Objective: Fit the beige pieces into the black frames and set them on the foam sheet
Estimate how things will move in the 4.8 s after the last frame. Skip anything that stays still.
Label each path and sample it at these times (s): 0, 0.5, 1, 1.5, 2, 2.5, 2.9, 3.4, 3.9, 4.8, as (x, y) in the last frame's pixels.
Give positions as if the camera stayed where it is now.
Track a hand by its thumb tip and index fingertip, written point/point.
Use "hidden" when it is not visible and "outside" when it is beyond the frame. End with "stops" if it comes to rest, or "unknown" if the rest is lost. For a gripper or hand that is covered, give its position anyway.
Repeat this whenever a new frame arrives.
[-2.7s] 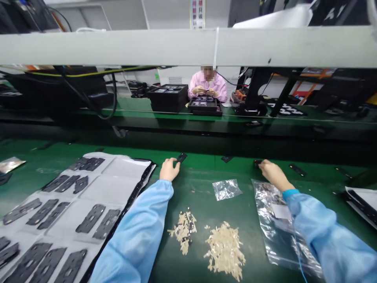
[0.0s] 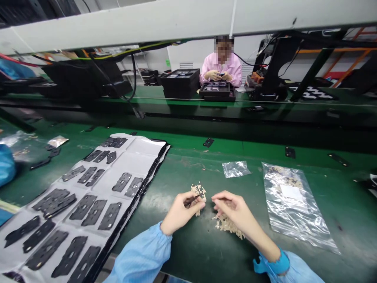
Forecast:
black plastic frame: (190, 201) (220, 193) (220, 196) (218, 196) (215, 190) (219, 194) (220, 197) (218, 195) (222, 200) (216, 189)
small beige piece: hidden (231, 193) (231, 194) (229, 195) (224, 190) (230, 193) (231, 194) (244, 186) (238, 189) (232, 192)
left hand: (206, 203)/(204, 205) (232, 196)/(230, 201) (228, 199)/(227, 204) (227, 201)/(227, 204) (222, 194)/(224, 195) (229, 198)/(230, 201) (228, 198)/(231, 199) (223, 196)/(227, 198) (226, 202)/(228, 201) (227, 191)/(229, 193)
right hand: (214, 201)/(212, 201) (234, 194)/(234, 194) (235, 198)/(231, 203) (233, 199)/(229, 203) (240, 202)/(228, 201) (232, 196)/(231, 199) (232, 197)/(230, 199) (246, 187)/(246, 189) (240, 189)/(240, 192) (236, 192)/(233, 192)

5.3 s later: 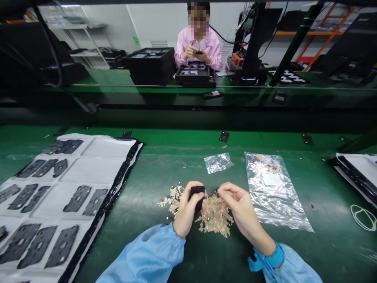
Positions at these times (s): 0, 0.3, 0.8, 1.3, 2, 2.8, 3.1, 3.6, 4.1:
black plastic frame: (197, 197) (195, 185) (198, 183) (198, 185) (200, 186) (203, 191) (204, 192) (203, 191) (207, 200)
small beige piece: (217, 192) (209, 192) (206, 191) (206, 193) hidden hidden hidden hidden hidden
left hand: (203, 191)/(204, 189) (198, 185)/(197, 183) (200, 186)/(200, 180) (201, 187)/(200, 181) (202, 189)/(202, 181) (206, 191)/(206, 186) (205, 191)/(205, 185) (203, 190)/(204, 185) (207, 196)/(210, 195)
right hand: (219, 191)/(219, 193) (222, 189)/(213, 192) (219, 188)/(208, 197) (218, 189)/(207, 192) (220, 188)/(210, 194) (211, 199)/(212, 200) (214, 198)/(214, 203) (217, 196)/(212, 195) (213, 201)/(208, 200)

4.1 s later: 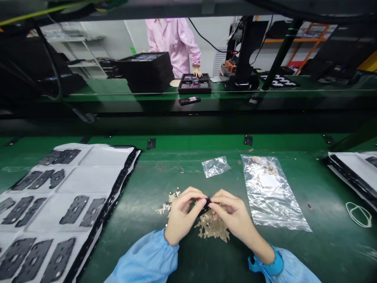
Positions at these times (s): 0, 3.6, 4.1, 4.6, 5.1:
black plastic frame: (204, 204) (231, 142) stops
black plastic frame: hidden (170, 150) (219, 199) (135, 200) (151, 213)
left hand: (205, 200)/(208, 199) (166, 145)/(169, 149) (217, 192)/(221, 178) (152, 194)/(155, 191) (160, 214)/(158, 213)

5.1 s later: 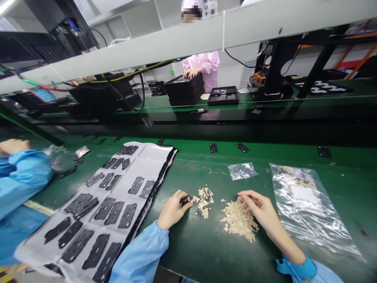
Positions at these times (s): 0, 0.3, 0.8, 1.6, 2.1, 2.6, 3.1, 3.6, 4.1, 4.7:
black plastic frame: (185, 200) (184, 203) (184, 197) (177, 201) (204, 196) (226, 193) stops
small beige piece: hidden hidden hidden (194, 197) (220, 195) (240, 198) (237, 195) (238, 195) (235, 193) (238, 194)
left hand: (192, 202)/(190, 202) (191, 203)/(189, 207) (194, 197)/(195, 199) (191, 200)/(192, 197) (222, 203)/(218, 196) (242, 200)/(238, 197) (236, 199)/(239, 201) (235, 202)/(237, 204) (232, 195)/(233, 195) (236, 196)/(237, 197)
right hand: (243, 195)/(239, 196) (242, 196)/(239, 196) (236, 199)/(232, 200) (197, 202)/(194, 198) (221, 195)/(218, 196) (241, 196)/(241, 195) (242, 198)/(238, 200) (242, 200)/(237, 202) (247, 205)/(234, 202) (243, 196)/(240, 194)

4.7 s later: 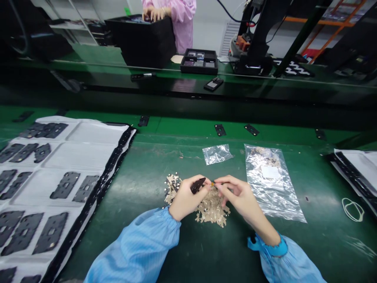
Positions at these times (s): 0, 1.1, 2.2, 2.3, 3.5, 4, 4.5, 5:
black plastic frame: (197, 185) (195, 185) (193, 186) (192, 184) (191, 185) (190, 187) (196, 175) (197, 176)
small beige piece: (213, 183) (218, 184) (227, 171) (223, 174) (212, 185) (219, 185) (205, 183) (205, 185)
left hand: (211, 186)/(212, 186) (204, 184)/(208, 188) (198, 185)/(204, 188) (198, 184)/(203, 186) (209, 184)/(210, 184) (198, 181)/(198, 180) (200, 176)/(198, 169) (201, 178)/(200, 170)
right hand: (218, 186)/(215, 183) (222, 184)/(221, 185) (230, 174)/(217, 176) (227, 176)/(216, 178) (217, 185)/(214, 185) (219, 186)/(219, 188) (214, 186)/(205, 188) (215, 185)/(205, 188)

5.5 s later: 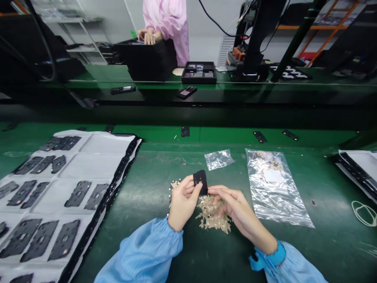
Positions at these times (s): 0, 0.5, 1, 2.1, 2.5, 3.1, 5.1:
black plastic frame: (200, 182) (203, 186) (204, 186) (207, 191) (209, 196) (208, 196) (176, 155)
left hand: (205, 184)/(202, 176) (207, 186)/(206, 178) (208, 187)/(207, 179) (209, 192)/(209, 188) (210, 193)/(213, 194) (213, 201)/(224, 192) (182, 158)/(185, 159)
right hand: (217, 190)/(209, 193) (215, 193)/(213, 195) (212, 197)/(214, 196) (218, 192)/(218, 191) (218, 196)/(212, 196) (219, 195)/(214, 196) unknown

